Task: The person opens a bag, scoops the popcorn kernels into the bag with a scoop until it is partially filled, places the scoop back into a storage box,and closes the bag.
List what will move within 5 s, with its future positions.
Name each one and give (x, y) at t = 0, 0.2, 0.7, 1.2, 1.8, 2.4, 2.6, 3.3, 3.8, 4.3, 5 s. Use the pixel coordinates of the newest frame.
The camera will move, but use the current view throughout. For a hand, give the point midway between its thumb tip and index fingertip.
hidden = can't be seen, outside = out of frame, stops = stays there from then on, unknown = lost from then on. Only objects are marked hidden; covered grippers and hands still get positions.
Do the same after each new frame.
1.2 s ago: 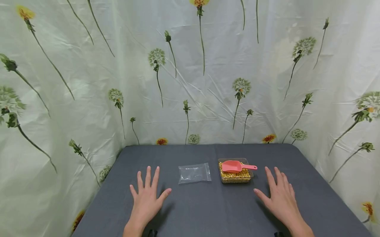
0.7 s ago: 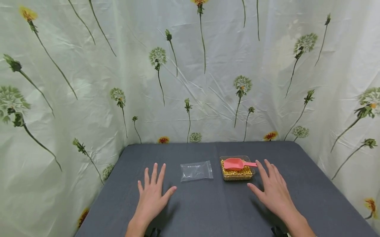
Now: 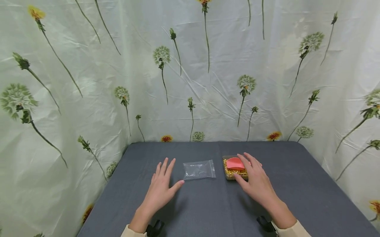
left hand: (178, 170) (179, 169) (184, 163) (190, 162) (195, 162) (195, 165) (195, 165) (193, 166) (195, 166) (194, 165) (195, 163)
right hand: (235, 166) (230, 166) (220, 165) (213, 165) (206, 168) (205, 169) (206, 169) (209, 165) (205, 169) (201, 170) (199, 170)

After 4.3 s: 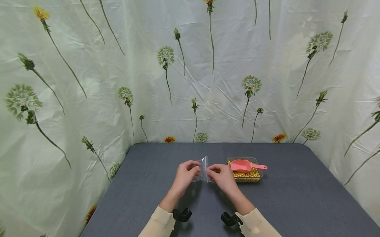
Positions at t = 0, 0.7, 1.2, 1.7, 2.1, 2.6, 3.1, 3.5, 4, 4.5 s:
clear plastic zip bag: (202, 170) (202, 168) (207, 163) (206, 164) (207, 165) (205, 172) (205, 177) (204, 177) stops

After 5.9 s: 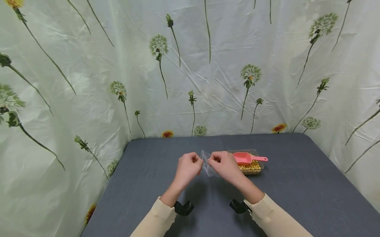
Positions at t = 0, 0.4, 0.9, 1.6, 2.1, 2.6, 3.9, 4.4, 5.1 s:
clear plastic zip bag: (207, 165) (208, 166) (207, 167) (203, 162) (203, 163) (203, 164) (202, 167) (200, 167) (197, 167)
left hand: (200, 164) (196, 164) (191, 165) (188, 163) (196, 155) (207, 161) (206, 160) (204, 160) (202, 161)
right hand: (209, 164) (211, 164) (215, 163) (216, 164) (212, 161) (210, 160) (210, 160) (211, 161) (223, 161)

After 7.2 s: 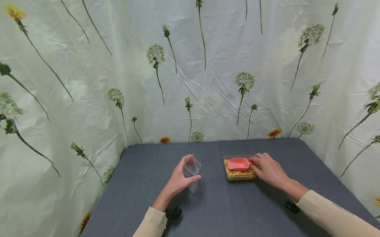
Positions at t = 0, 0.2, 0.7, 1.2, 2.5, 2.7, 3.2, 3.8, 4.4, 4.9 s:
pink plastic scoop: (242, 164) (242, 164) (243, 164) (244, 164) (258, 160) (260, 160) (262, 159) (257, 162) (252, 164) (249, 164)
right hand: (248, 165) (248, 165) (249, 166) (249, 168) (260, 160) (261, 161) (264, 159) (261, 162) (257, 165) (253, 166)

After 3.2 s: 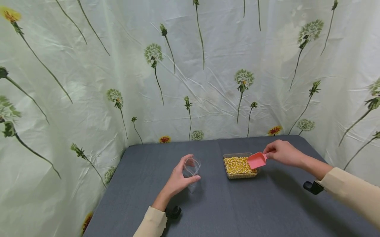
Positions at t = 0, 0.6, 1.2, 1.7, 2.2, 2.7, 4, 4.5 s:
pink plastic scoop: (259, 159) (256, 162) (252, 164) (249, 165) (250, 165) (251, 165) (252, 164) (251, 161)
right hand: (264, 157) (260, 160) (257, 163) (253, 164) (254, 164) (256, 165) (258, 163) (259, 161)

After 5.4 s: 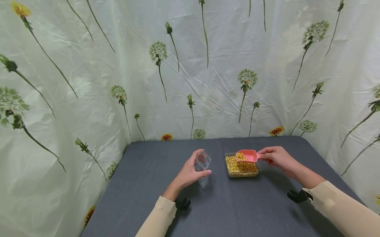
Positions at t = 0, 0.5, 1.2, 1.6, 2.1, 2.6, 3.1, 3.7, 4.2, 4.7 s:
clear plastic zip bag: (203, 168) (205, 169) (206, 170) (208, 170) (205, 173) (204, 174) (203, 175) (204, 177) (206, 176) (207, 174)
pink plastic scoop: (250, 156) (245, 154) (233, 154) (227, 152) (220, 157) (219, 160) (218, 162) (217, 164) (216, 161) (217, 160)
left hand: (206, 161) (208, 161) (210, 162) (212, 162) (214, 162) (213, 163) (214, 166) (215, 169) (216, 166) (214, 164)
right hand: (257, 156) (253, 154) (241, 152) (234, 152) (227, 155) (225, 157) (223, 159) (220, 161) (220, 160) (222, 158)

